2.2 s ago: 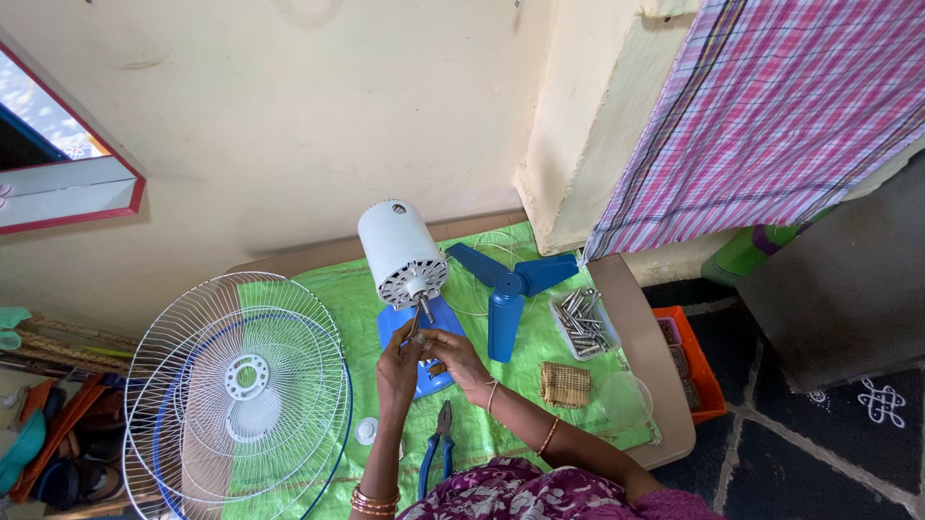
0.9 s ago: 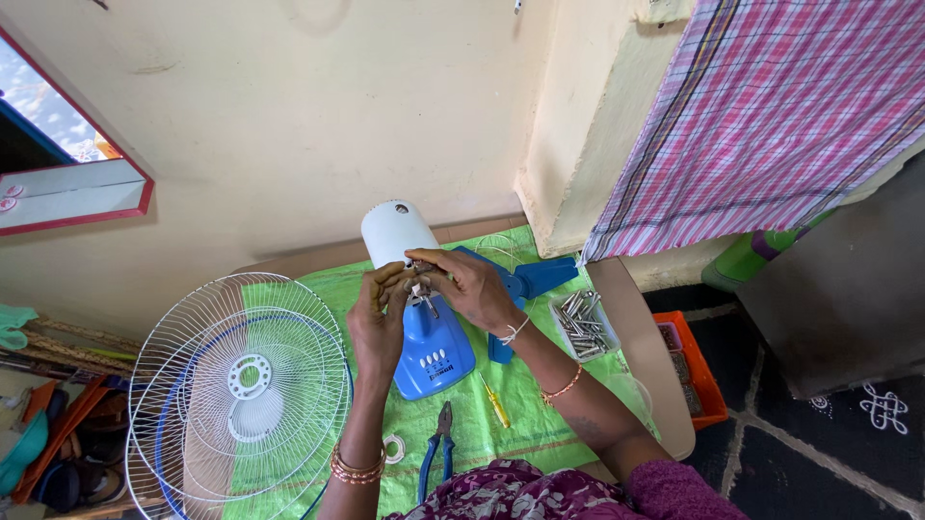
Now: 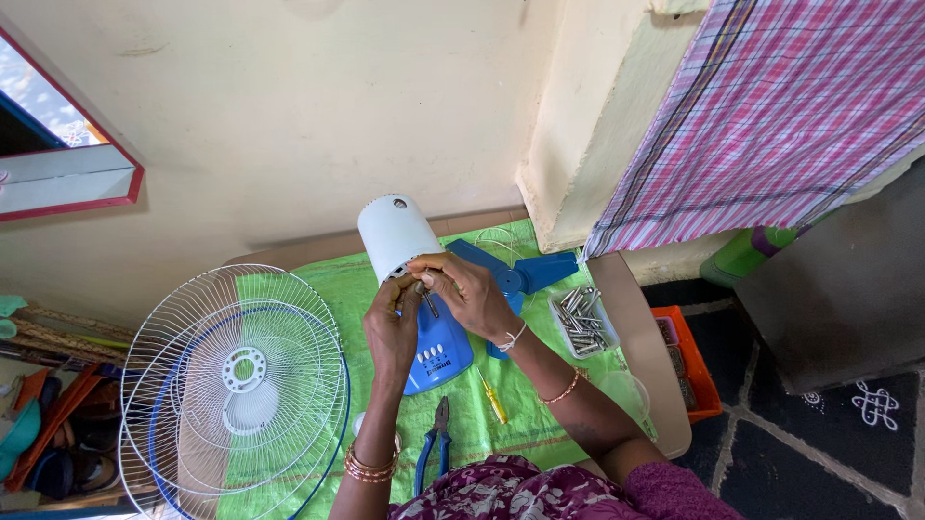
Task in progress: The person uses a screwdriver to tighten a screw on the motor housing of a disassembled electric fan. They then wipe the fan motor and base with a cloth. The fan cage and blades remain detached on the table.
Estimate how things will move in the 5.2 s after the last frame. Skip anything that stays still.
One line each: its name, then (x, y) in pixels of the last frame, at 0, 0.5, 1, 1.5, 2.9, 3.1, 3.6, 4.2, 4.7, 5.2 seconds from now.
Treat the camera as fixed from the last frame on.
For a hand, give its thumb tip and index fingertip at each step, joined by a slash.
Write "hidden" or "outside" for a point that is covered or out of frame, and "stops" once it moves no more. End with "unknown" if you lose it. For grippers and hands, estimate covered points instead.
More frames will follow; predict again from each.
thin flat metal hand tool: (415, 285) (425, 282) (438, 272) (446, 296) (420, 284) (452, 281) (425, 315) (400, 306) (433, 291) (455, 292)
left hand: (418, 291)/(414, 280) (412, 307)/(407, 296) (425, 316)/(421, 309) (441, 325)/(428, 305) (405, 292)/(399, 289) (411, 321)/(413, 319) (429, 334)/(428, 322) (382, 328)/(375, 320) (445, 301)/(428, 283) (417, 332)/(416, 323)
right hand: (426, 276)/(416, 265) (423, 258)/(418, 253) (451, 248)/(446, 240) (462, 296)/(459, 295) (440, 281)/(435, 253) (469, 275)/(468, 265) (436, 331)/(425, 353) (460, 280)/(451, 280) (445, 302)/(427, 265) (475, 294)/(468, 290)

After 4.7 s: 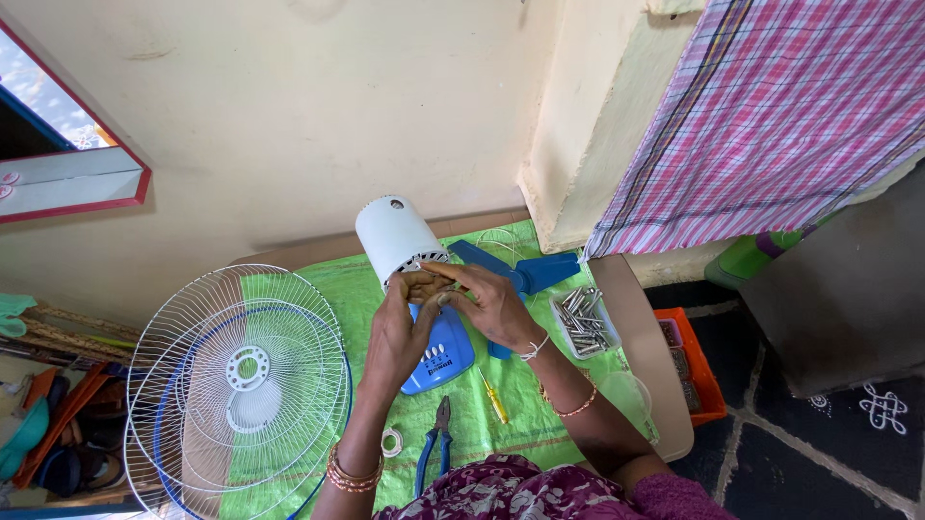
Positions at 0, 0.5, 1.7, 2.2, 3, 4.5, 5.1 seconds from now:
thin flat metal hand tool: (431, 287) (454, 290) (398, 301) (425, 282) (398, 281) (404, 281) (391, 282)
left hand: (443, 297)/(426, 279) (416, 330)/(416, 321) (371, 322)/(368, 312) (436, 281)/(437, 265) (392, 246)/(403, 232) stops
right hand: (444, 298)/(425, 262) (474, 291)/(466, 289) (451, 282)/(442, 274) (434, 288)/(432, 271) (397, 290)/(397, 280) (410, 288)/(401, 275) (396, 290)/(378, 272)

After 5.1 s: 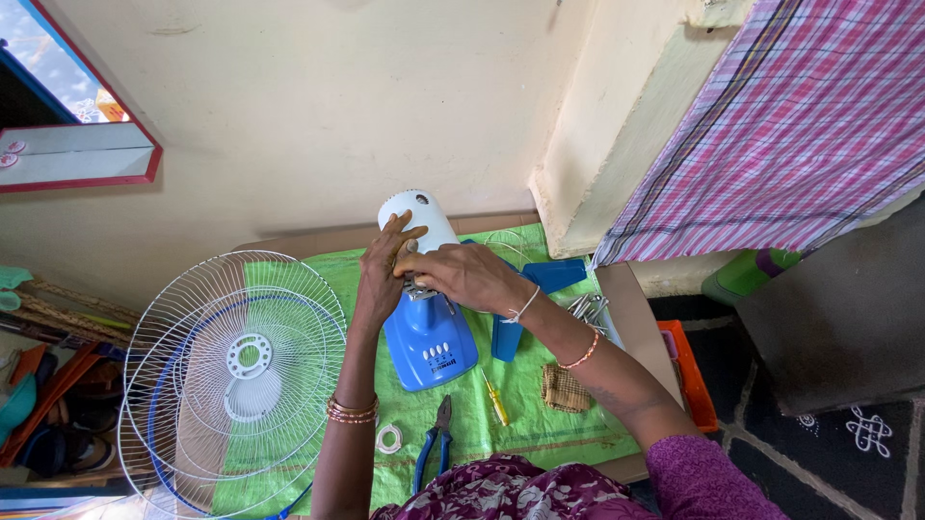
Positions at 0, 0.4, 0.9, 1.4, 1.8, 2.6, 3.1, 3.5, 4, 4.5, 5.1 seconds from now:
thin flat metal hand tool: (410, 277) (435, 268) (462, 257) (425, 315) (415, 310) (413, 291) (480, 266) (458, 277) (444, 285) (449, 290) (448, 292)
left hand: (416, 245)/(423, 230) (414, 242)/(421, 227) (412, 243)/(420, 230) (408, 240)/(416, 227) (410, 245)/(417, 230) (429, 261)/(417, 227) (431, 259)/(419, 225) (431, 263)/(420, 228) stops
right hand: (415, 286)/(398, 267) (414, 296)/(392, 282) (458, 262)/(456, 251) (430, 328)/(410, 338) (389, 335)/(382, 342) (420, 294)/(421, 290) (522, 253)/(508, 250) (468, 284)/(468, 279) (441, 293)/(458, 289) (448, 281)/(449, 296) (439, 295)/(457, 289)

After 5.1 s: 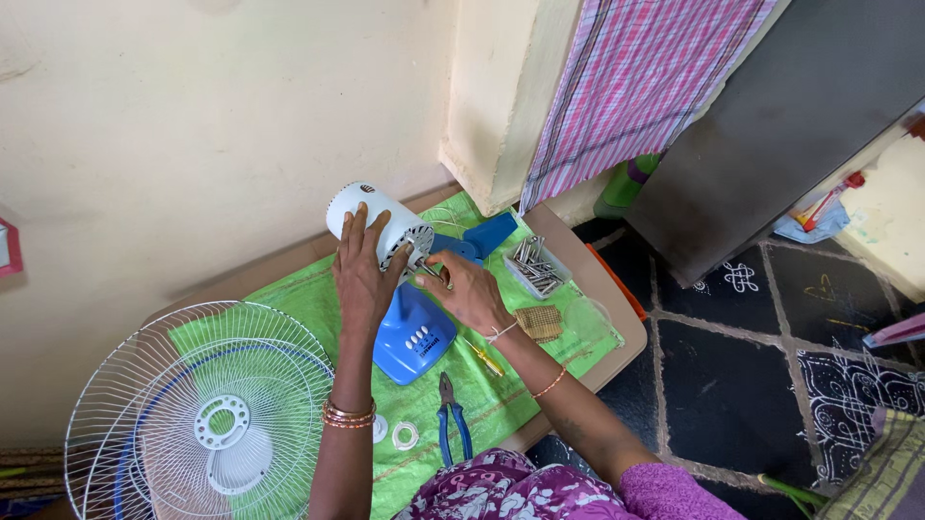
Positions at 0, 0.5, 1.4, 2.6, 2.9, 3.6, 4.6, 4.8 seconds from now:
thin flat metal hand tool: (429, 270) (432, 268) (452, 276) (431, 270) (428, 270) (428, 272) (420, 246) (426, 247)
left hand: (409, 252)/(383, 214) (409, 253)/(382, 217) (430, 299)/(435, 289) (438, 285)/(456, 279) (440, 284)/(456, 279) (439, 285)/(453, 275) (398, 214)/(405, 204) (397, 212)/(404, 205)
right hand: (424, 274)/(435, 265) (430, 261)/(423, 290) (477, 269)/(470, 269) (426, 244)/(423, 235) (421, 248)/(414, 240) (422, 255)/(400, 250) (421, 256)/(418, 249) (429, 241)/(426, 240)

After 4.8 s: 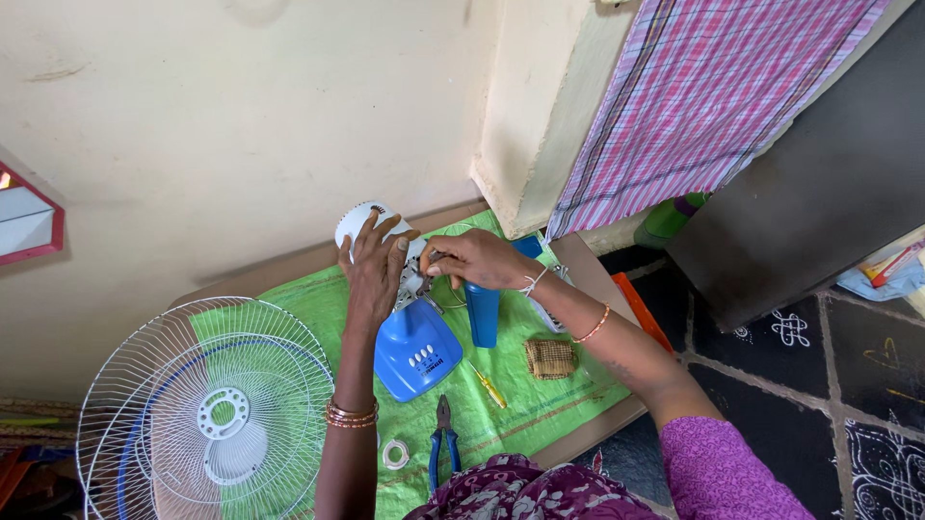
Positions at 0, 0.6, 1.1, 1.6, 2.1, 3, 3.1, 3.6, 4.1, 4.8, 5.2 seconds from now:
thin flat metal hand tool: (429, 277) (444, 284) (432, 297) (432, 302) (404, 317) (459, 276) (456, 277) (443, 277) (435, 274) stops
right hand: (432, 273)/(430, 271) (464, 279)/(459, 277) (456, 294)/(454, 290) (446, 298)/(439, 290) (382, 337)/(376, 346) (483, 270)/(471, 269) (478, 269)/(463, 269) (470, 266)/(450, 265) (461, 261)/(439, 263) (462, 266)/(436, 267) (454, 267)/(435, 269)

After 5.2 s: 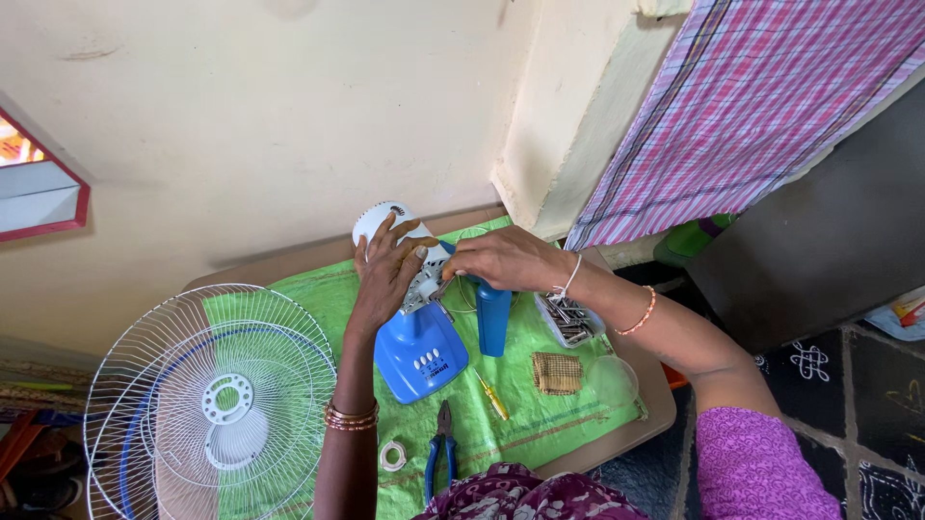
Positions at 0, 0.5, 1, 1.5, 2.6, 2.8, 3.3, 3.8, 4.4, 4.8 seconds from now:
thin flat metal hand tool: (442, 285) (441, 281) (436, 288) (442, 282) (411, 316) (413, 313) (409, 314) (428, 286) (449, 301) (420, 318)
left hand: (422, 250)/(435, 243) (420, 249)/(431, 241) (419, 251)/(430, 242) (418, 250)/(432, 243) (414, 257)/(427, 238) (381, 283)/(393, 266) (393, 320)/(397, 303) (404, 256)/(405, 230) (410, 260)/(425, 241) (411, 257)/(426, 239)
right hand: (468, 276)/(449, 277) (448, 266)/(439, 269) (449, 279)/(442, 281) (455, 268)/(446, 271) (407, 331)/(388, 333) (412, 327)/(392, 324) (415, 322)/(409, 324) (427, 284)/(426, 242) (460, 283)/(452, 283) (405, 348)/(416, 324)

